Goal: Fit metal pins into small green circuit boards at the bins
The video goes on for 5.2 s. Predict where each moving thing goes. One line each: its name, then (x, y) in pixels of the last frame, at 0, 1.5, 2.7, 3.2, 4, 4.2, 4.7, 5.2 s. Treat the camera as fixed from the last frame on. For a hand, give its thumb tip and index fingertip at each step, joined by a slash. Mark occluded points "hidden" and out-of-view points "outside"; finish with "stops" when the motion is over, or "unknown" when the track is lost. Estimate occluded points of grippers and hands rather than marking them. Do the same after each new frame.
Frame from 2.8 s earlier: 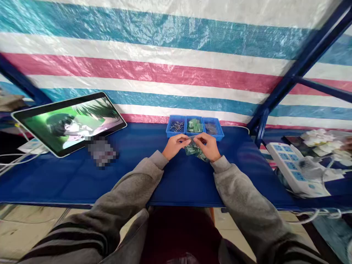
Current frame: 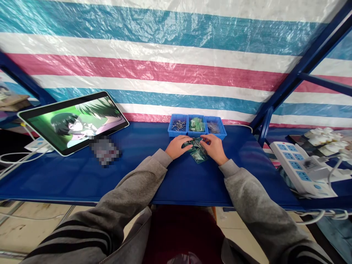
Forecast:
left hand: (192, 145)/(193, 141) (190, 139)/(189, 140) (190, 138)/(189, 136) (188, 137)/(188, 136) (190, 138)/(189, 138) (189, 137)/(189, 137) (188, 137)/(189, 136) (191, 140)/(190, 138)
right hand: (201, 141)/(198, 138) (193, 140)/(193, 138) (194, 135)/(196, 142) (193, 138)/(194, 136) (195, 136)/(193, 136) (193, 139)/(193, 136) (193, 140)/(191, 137) (195, 137)/(192, 135)

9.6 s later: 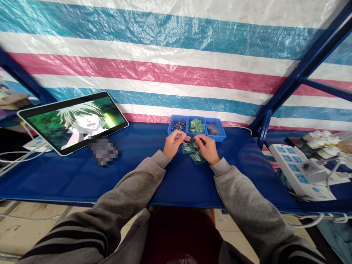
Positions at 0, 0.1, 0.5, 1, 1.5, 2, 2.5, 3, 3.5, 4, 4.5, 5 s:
left hand: (187, 136)/(187, 137) (187, 136)/(188, 137) (189, 138)/(188, 135) (189, 138)/(188, 137) (188, 136)/(184, 143) (191, 139)/(189, 140) (189, 137)/(190, 137) (190, 139)/(189, 139) (184, 136)/(184, 137) (181, 142)/(180, 144) (180, 143)/(179, 143) (186, 145)/(186, 146)

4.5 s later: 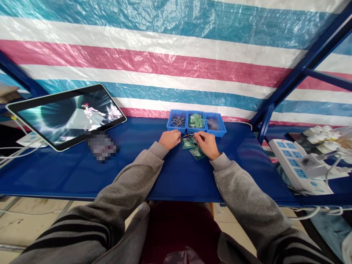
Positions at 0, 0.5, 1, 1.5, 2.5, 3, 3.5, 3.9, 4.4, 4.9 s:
left hand: (180, 138)/(179, 139) (186, 140)/(185, 142) (186, 138)/(185, 139) (191, 137)/(191, 139) (187, 131)/(186, 138) (192, 137)/(191, 134) (191, 133)/(191, 135) (191, 134)/(190, 131) (190, 134)/(189, 136) (191, 134)/(191, 134)
right hand: (194, 133)/(194, 141) (192, 135)/(191, 134) (192, 137)/(191, 137) (195, 132)/(196, 133) (192, 135)/(192, 134) (195, 132)/(195, 141) (194, 132)/(194, 142) (193, 134)/(192, 135) (194, 132)/(194, 140) (194, 133)/(193, 138)

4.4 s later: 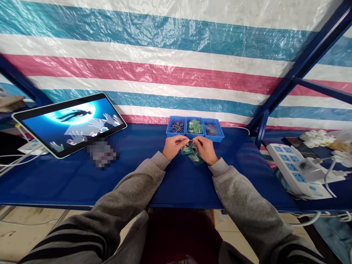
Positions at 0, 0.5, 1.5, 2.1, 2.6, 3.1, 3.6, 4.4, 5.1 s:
bunch of black-tipped metal pins: (187, 140) (187, 140) (185, 141) (187, 140) (187, 139) (188, 141) (179, 126) hidden hidden
left hand: (189, 140)/(188, 142) (190, 139)/(190, 140) (189, 139)/(189, 136) (190, 140)/(190, 140) (189, 140)/(190, 138) (191, 143)/(189, 141) (180, 126)/(180, 120) (185, 145)/(184, 146) (185, 139)/(185, 141)

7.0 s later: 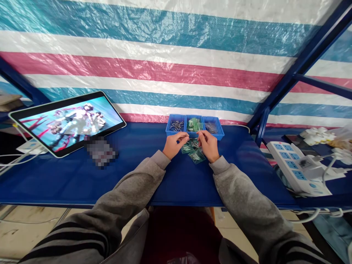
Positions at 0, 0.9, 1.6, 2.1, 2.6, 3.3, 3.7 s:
small metal pin: hidden (189, 138) (189, 139) (183, 159) (185, 159) (208, 157) hidden
left hand: (190, 138)/(190, 137) (188, 135)/(186, 141) (186, 133)/(185, 136) (186, 134)/(186, 135) (181, 132)/(182, 134) (187, 136)/(187, 138) (191, 141)/(190, 141)
right hand: (199, 132)/(195, 135) (190, 139)/(190, 138) (196, 133)/(194, 141) (196, 134)/(194, 141) (185, 160)/(187, 161) (207, 159)/(210, 158) (190, 141)/(191, 142)

